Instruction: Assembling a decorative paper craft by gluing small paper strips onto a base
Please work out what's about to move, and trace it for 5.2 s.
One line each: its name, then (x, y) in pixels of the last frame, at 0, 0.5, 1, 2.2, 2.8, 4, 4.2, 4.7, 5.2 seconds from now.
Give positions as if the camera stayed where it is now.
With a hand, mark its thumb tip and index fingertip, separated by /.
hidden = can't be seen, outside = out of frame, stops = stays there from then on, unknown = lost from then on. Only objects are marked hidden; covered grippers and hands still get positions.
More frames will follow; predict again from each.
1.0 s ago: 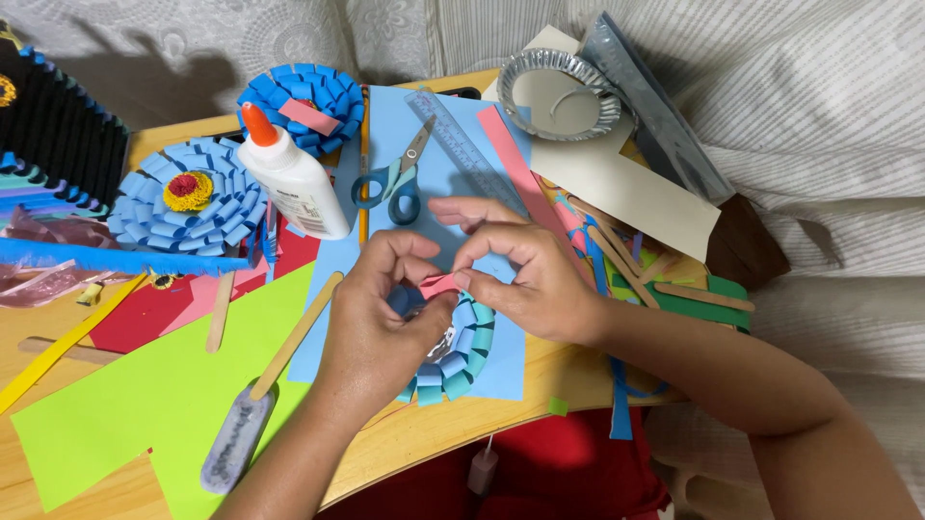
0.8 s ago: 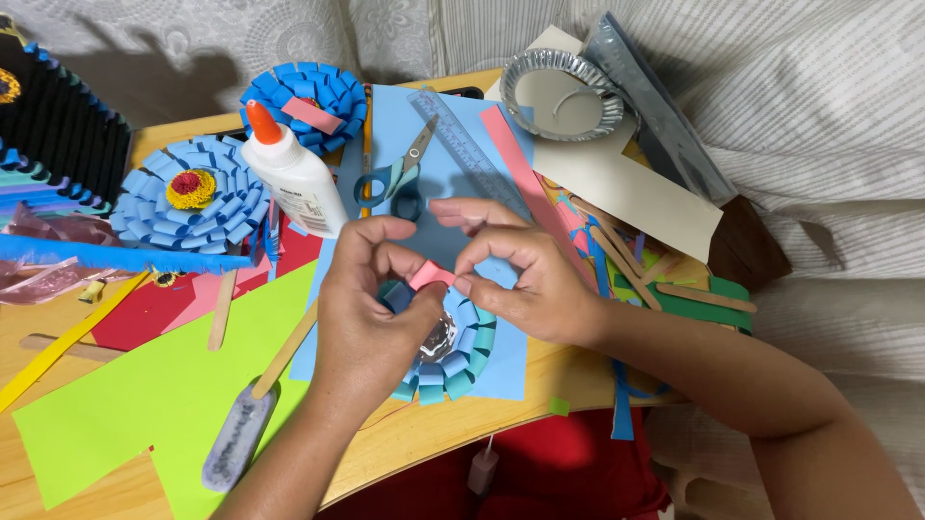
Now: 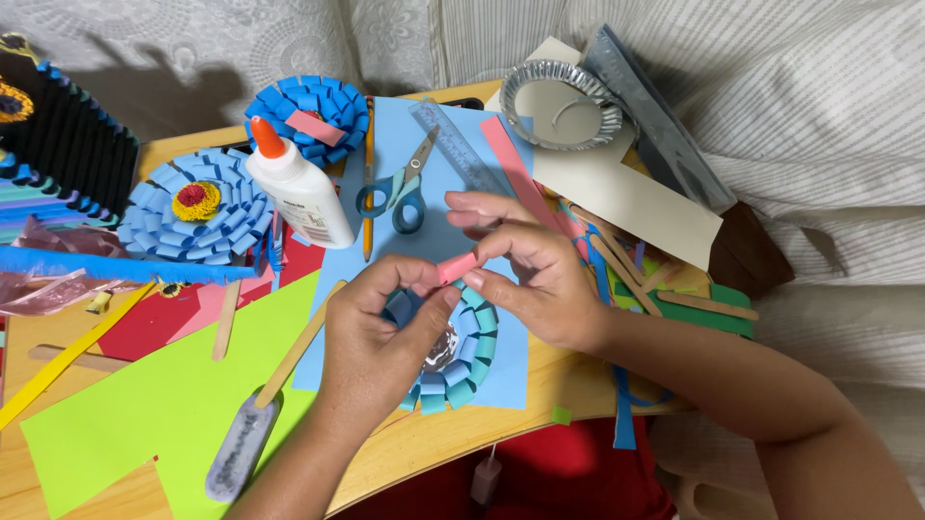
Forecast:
left hand: (456, 294)/(446, 282) (447, 288)/(440, 300) (448, 292)/(439, 306) (448, 284)/(446, 289) (449, 289)/(442, 294) (448, 296)/(446, 305) (447, 296)/(447, 301) (442, 299)/(443, 300) (447, 298)/(446, 307)
right hand: (464, 275)/(463, 269) (462, 295)/(458, 277) (460, 296)/(455, 286) (458, 287)/(461, 281) (456, 288)/(462, 282) (466, 290)/(453, 280) (464, 290)/(452, 280) (468, 306)/(469, 233) (461, 294)/(460, 228)

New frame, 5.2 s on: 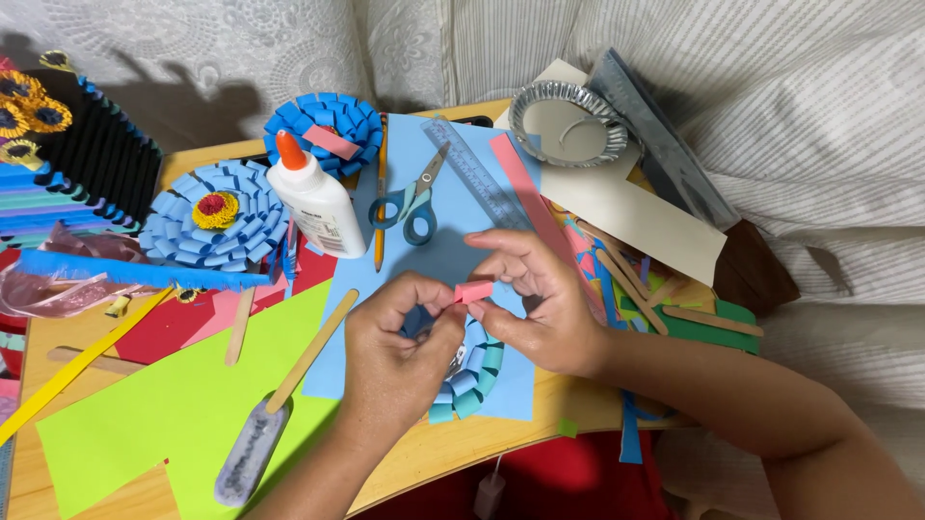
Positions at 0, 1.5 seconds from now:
small pink paper strip: (473, 292) (454, 291)
left hand: (457, 309)/(456, 317) (441, 305)/(438, 310)
right hand: (470, 305)/(471, 241) (470, 316)/(469, 274)

